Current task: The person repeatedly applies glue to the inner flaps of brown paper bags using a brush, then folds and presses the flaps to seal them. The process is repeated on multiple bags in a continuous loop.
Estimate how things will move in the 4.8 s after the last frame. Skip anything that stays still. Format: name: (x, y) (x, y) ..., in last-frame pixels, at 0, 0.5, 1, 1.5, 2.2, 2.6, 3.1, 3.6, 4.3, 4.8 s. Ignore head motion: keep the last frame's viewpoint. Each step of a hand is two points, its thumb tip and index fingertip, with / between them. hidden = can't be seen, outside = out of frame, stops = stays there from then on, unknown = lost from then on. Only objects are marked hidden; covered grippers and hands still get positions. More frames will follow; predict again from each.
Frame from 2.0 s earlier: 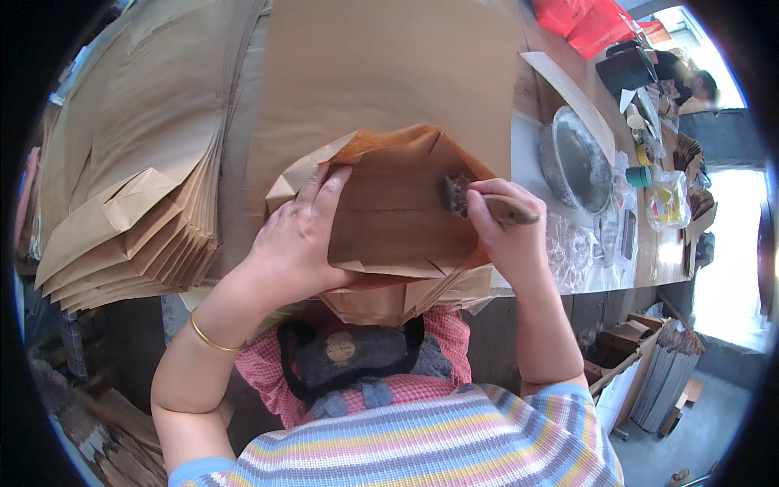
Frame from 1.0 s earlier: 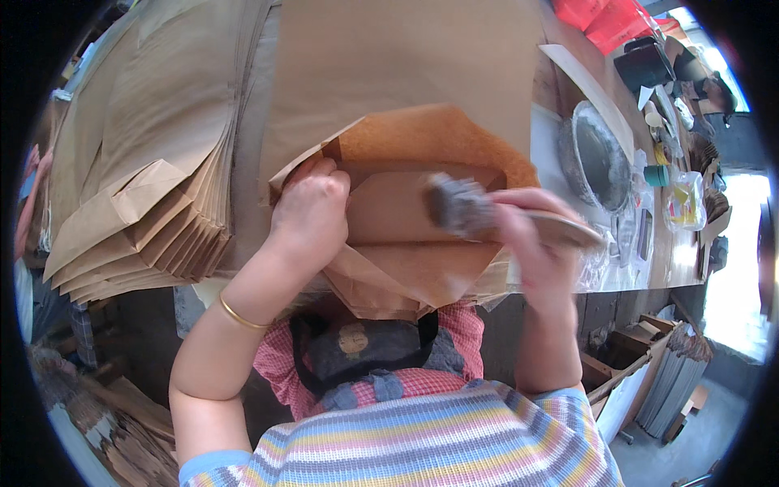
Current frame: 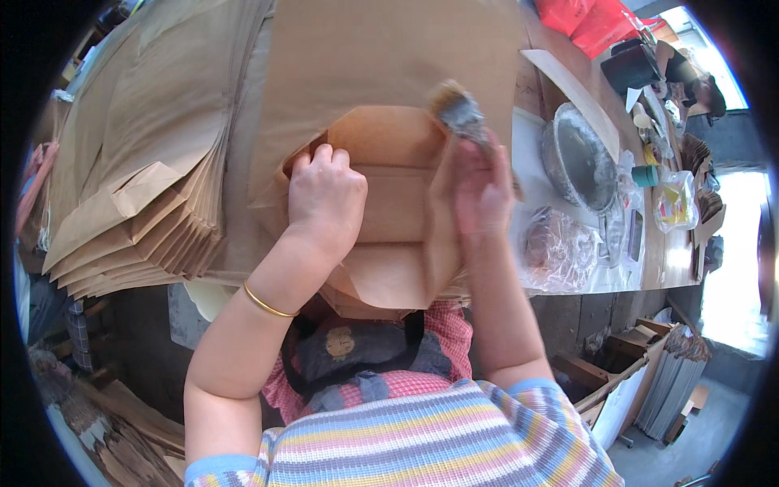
wooden-handled glue brush: (475, 134) (431, 144) (401, 215) (436, 319) (385, 325) (437, 319) (481, 153) (397, 128) (588, 213) (578, 231)
brown paper bag: (387, 110) (379, 133) (386, 122) (385, 129) (375, 131) (381, 140) (382, 108) (383, 106) (390, 117) (388, 107)
left hand: (340, 189)/(339, 187) (327, 189)/(308, 143) (335, 204)/(335, 155) (339, 206)/(336, 157) (334, 189)/(339, 167) (330, 188)/(336, 166) (325, 198)/(333, 172) (331, 202)/(323, 180) (311, 200)/(311, 180) (294, 167)/(298, 152)
right hand: (510, 150)/(488, 130) (469, 150)/(440, 133) (437, 209)/(413, 198) (438, 331)/(430, 315) (397, 341)/(378, 324) (437, 334)/(431, 314) (472, 150)/(469, 148) (383, 122)/(385, 124) (572, 236)/(575, 207) (458, 172)/(456, 163)

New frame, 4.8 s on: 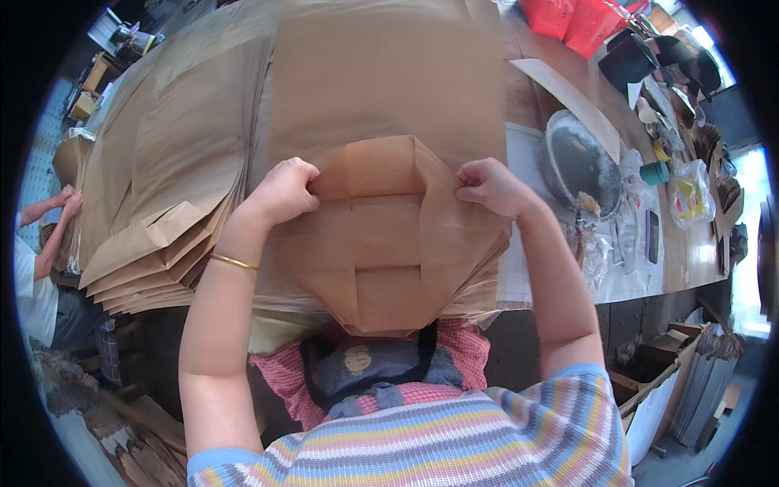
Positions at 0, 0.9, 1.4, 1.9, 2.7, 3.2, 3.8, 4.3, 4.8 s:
brown paper bag: (387, 140) (386, 159) (385, 149) (386, 152) (392, 138) (288, 98) (177, 169) (183, 153) (183, 153)
brown paper bag: hidden hidden hidden hidden hidden (405, 130) (405, 130) (390, 154) (389, 166)
left hand: (308, 201)/(311, 188) (312, 282)/(338, 265) (324, 290)/(325, 276) (344, 221)/(317, 229) (362, 266)/(344, 203) (280, 196)/(278, 183) (135, 272)/(143, 244) (299, 210)/(298, 196) (305, 213)/(302, 208)
right hand: (459, 196)/(458, 187) (482, 280)/(464, 253) (455, 278)/(458, 268) (427, 221)/(449, 228) (397, 274)/(419, 211) (430, 265)/(423, 230) (411, 279)/(401, 258) (457, 220)/(466, 192) (475, 218)/(475, 209)

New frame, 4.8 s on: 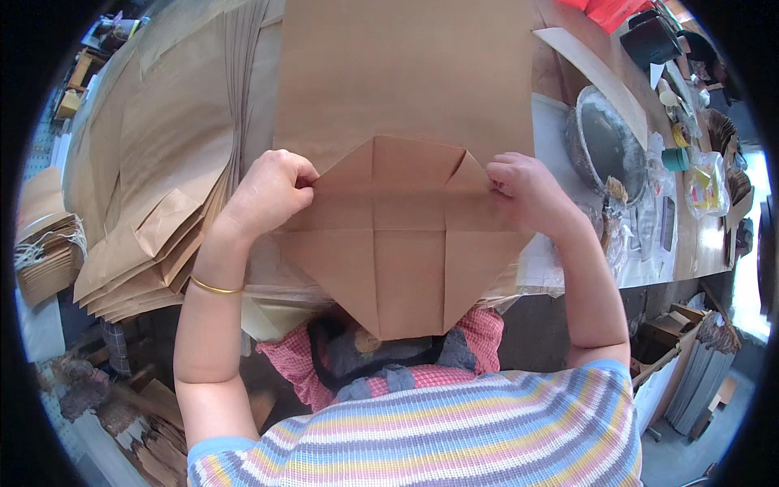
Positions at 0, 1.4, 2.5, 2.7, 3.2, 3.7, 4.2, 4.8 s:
wooden-handled glue brush: (611, 217) (611, 217) (611, 217) (611, 217) (611, 217) (611, 217) (611, 217) (634, 181)
brown paper bag: (405, 140) (411, 147) (400, 150) (407, 140) (399, 148) (403, 137) (416, 121) (441, 114)
left hand: (310, 192)/(307, 187) (345, 184)/(344, 163) (399, 190)/(409, 173) (392, 251)/(395, 233) (328, 242)/(331, 197) (332, 245)/(355, 211) (355, 210)/(347, 205) (331, 271)/(337, 241)
right hand: (498, 197)/(498, 187) (447, 214)/(446, 196) (451, 268)/(458, 234) (455, 260)/(445, 220) (479, 262)/(470, 208) (470, 279)/(467, 263) (487, 235)/(485, 221) (629, 174)/(627, 175)

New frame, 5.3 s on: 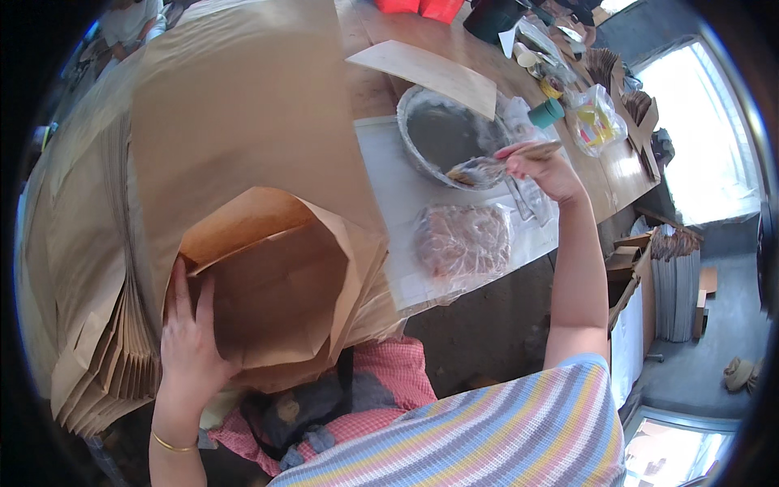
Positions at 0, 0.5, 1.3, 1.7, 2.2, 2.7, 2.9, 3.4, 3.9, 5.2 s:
wooden-handled glue brush: (505, 162) (234, 278) (338, 286) (243, 297) (283, 288) (328, 277) (360, 173) (288, 213) (274, 225) (241, 379)
brown paper bag: (250, 183) (221, 216) (234, 217) (232, 219) (240, 217) (238, 213) (236, 202) (238, 213) stops
left hand: (228, 351)/(204, 273) (247, 350)/(199, 258) (234, 347)/(215, 299) (226, 342)/(215, 321) (223, 289)/(212, 286) (223, 272)/(214, 271) (223, 272)/(222, 272) (163, 285)/(148, 256) (229, 316)/(207, 276) (220, 280)/(222, 259)
right hand: (508, 161)/(499, 157) (232, 267)/(238, 275) (346, 272)/(338, 271) (268, 292)/(258, 278) (278, 271)/(280, 277) (327, 261)/(335, 262) (389, 187)/(369, 173) (334, 203)/(299, 200) (315, 210)/(282, 208) (276, 379)/(257, 367)

